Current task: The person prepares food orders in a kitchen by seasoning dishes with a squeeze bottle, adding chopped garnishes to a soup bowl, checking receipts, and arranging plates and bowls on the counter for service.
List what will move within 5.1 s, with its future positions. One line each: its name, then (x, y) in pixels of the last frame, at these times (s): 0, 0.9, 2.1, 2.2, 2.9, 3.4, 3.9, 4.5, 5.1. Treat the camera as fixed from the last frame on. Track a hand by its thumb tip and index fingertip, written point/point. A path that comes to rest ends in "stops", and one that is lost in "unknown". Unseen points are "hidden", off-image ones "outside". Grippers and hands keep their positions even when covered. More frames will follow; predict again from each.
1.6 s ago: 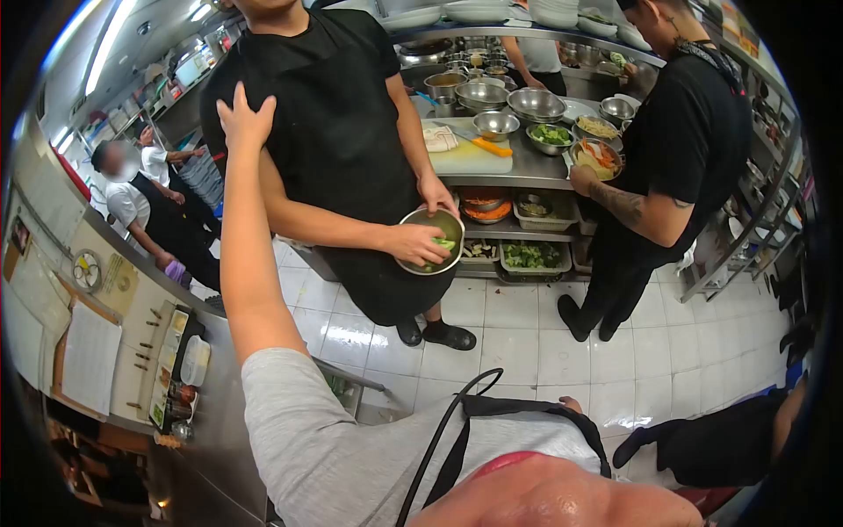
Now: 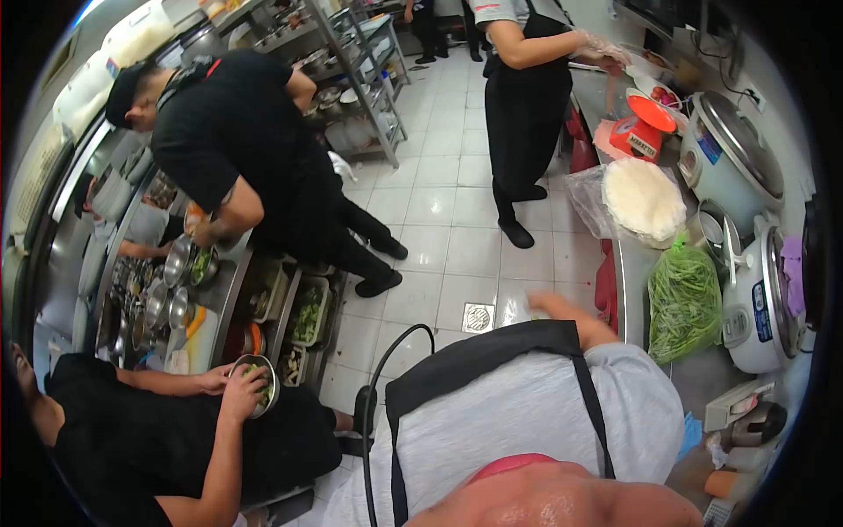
left hand: (410, 413)/(398, 409) (439, 370)/(429, 366) (443, 390)/(431, 394) (447, 383)/(435, 387) (226, 376)/(204, 377) (210, 342)/(201, 344) (302, 327)/(292, 329) (239, 322)/(239, 327) (287, 325)/(275, 319)
right hand: (533, 308)/(534, 300) (602, 227)/(605, 216) (602, 236)/(603, 227) (603, 236)/(604, 227) (604, 235)/(604, 226) (609, 232)/(610, 223) (612, 231)/(620, 219) (616, 234)/(628, 227) (615, 225)/(622, 223)

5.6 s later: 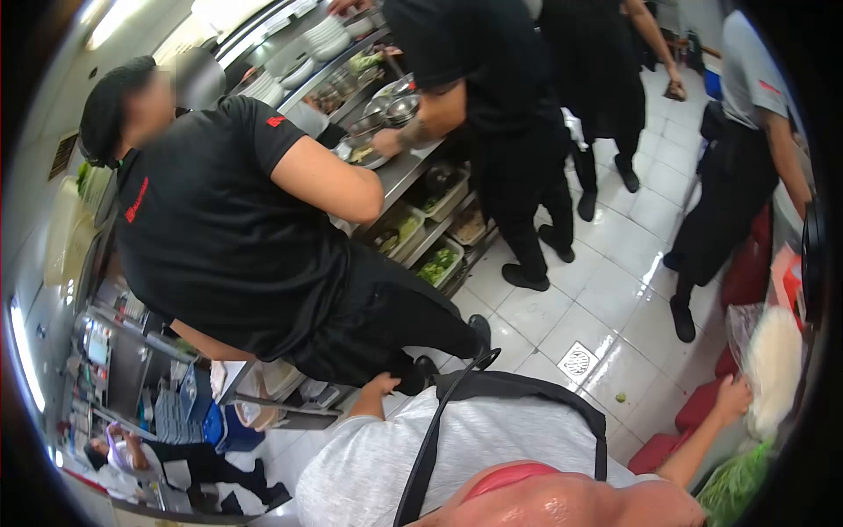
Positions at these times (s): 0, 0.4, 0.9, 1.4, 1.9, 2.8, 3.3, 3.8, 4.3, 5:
left hand: (399, 380)/(391, 374) (448, 375)/(439, 369) (693, 448)/(700, 423) (707, 480)/(716, 466) (702, 483)/(715, 462) outside outside outside stops
right hand: (735, 378)/(745, 379) (710, 419)/(715, 415) outside outside outside outside stops

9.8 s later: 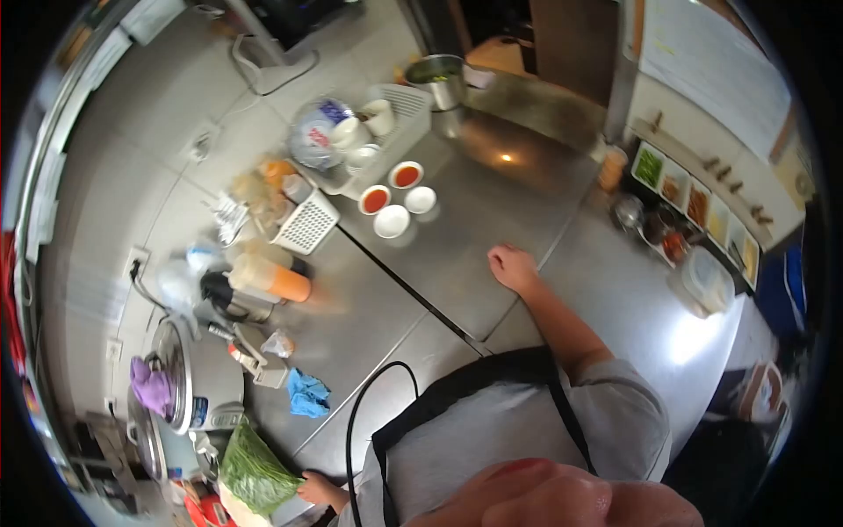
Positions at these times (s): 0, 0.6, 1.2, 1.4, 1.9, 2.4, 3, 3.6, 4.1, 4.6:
white square bowl of stew: hidden hidden hidden hidden (292, 440) (292, 440) (292, 440) (294, 428) (313, 395) (368, 329)
left hand: (302, 475)/(305, 490) (303, 475)/(304, 488) (303, 475)/(304, 488) (303, 475)/(303, 489) (302, 475)/(302, 489) (302, 481)/(296, 476) (294, 465)/(301, 465) (284, 448)/(294, 444) (292, 420)/(302, 416) (329, 354)/(332, 352)

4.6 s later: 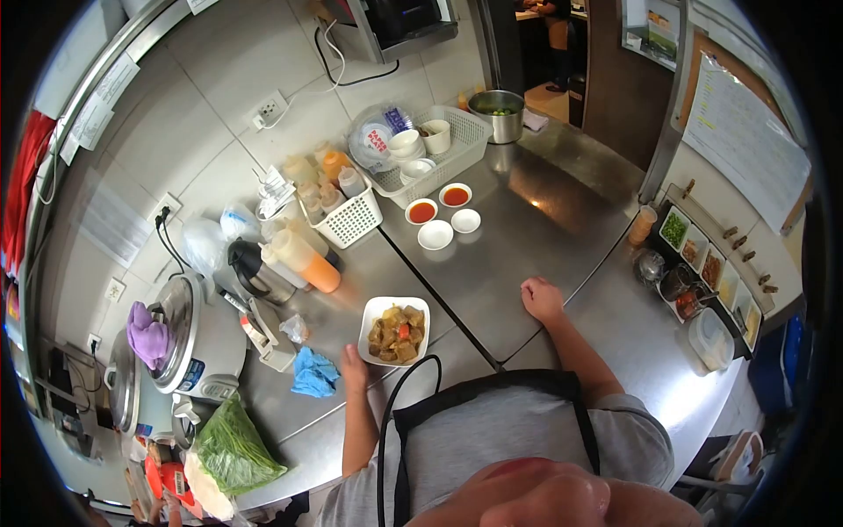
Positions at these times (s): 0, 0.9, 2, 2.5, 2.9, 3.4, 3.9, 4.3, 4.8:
white square bowl of stew: (394, 331) (394, 331) (417, 295) (444, 300) (445, 303) stops
blue cloth: (315, 373) (383, 383) (492, 337) (496, 345) (496, 350) (517, 330) stops
left hand: (350, 346)/(351, 346) (360, 359)/(362, 368) (393, 318)/(394, 310) (416, 321)/(418, 311) (420, 323)/(422, 314) (431, 309)/(440, 315) (419, 312)/(428, 316) (427, 309)/(438, 321) (424, 310)/(436, 319)
right hand: (528, 289)/(527, 288) (509, 299)/(508, 300) (508, 312)/(510, 311) (485, 304)/(483, 301) (481, 312)/(481, 310) (562, 296)/(555, 293) (760, 322)/(758, 325) (751, 330)/(752, 331) (759, 329)/(758, 333)

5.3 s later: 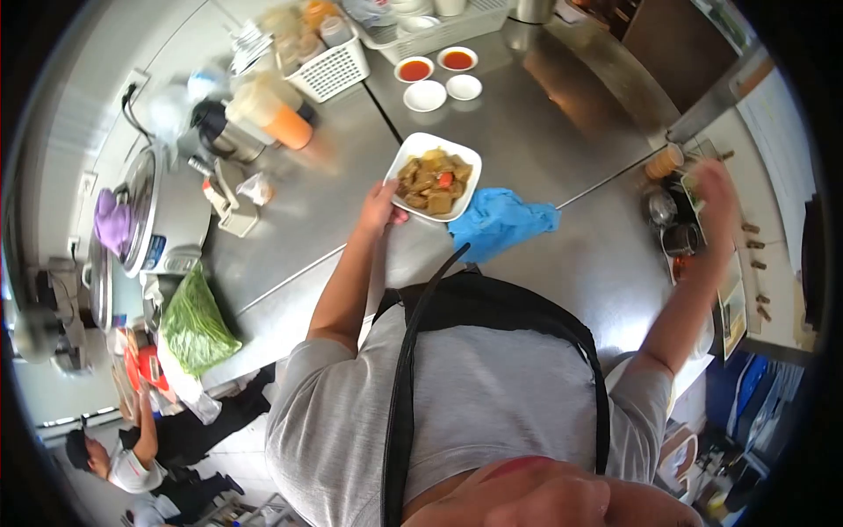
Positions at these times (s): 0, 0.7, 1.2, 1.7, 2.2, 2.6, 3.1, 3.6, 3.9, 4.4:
white square bowl of stew: (433, 178) (384, 177) (355, 180) stops
blue cloth: (499, 221) (484, 222) (480, 219) (492, 221) stops
translucent squeeze bottle of pale liquid: (248, 126) (248, 126) (249, 121) (258, 171) (428, 116) (412, 123) (396, 131) (429, 133) (342, 158) (243, 143)
left hand: (393, 180)/(401, 187) (348, 191)/(358, 192) (244, 119)/(226, 105) (241, 177)/(212, 174) (294, 207)/(288, 198) (274, 215)/(271, 209) (281, 201)/(280, 195) (293, 201)/(294, 194) (338, 180)/(335, 163) (220, 134)/(200, 134)
right hand: (704, 168)/(699, 162) (489, 217)/(487, 208) (484, 210)/(484, 205) (386, 196)/(372, 161) (387, 144)/(368, 138) (374, 154)/(360, 153) (359, 161)/(345, 158) (391, 149)/(377, 141) (369, 186)/(359, 138) (637, 114)/(644, 104)

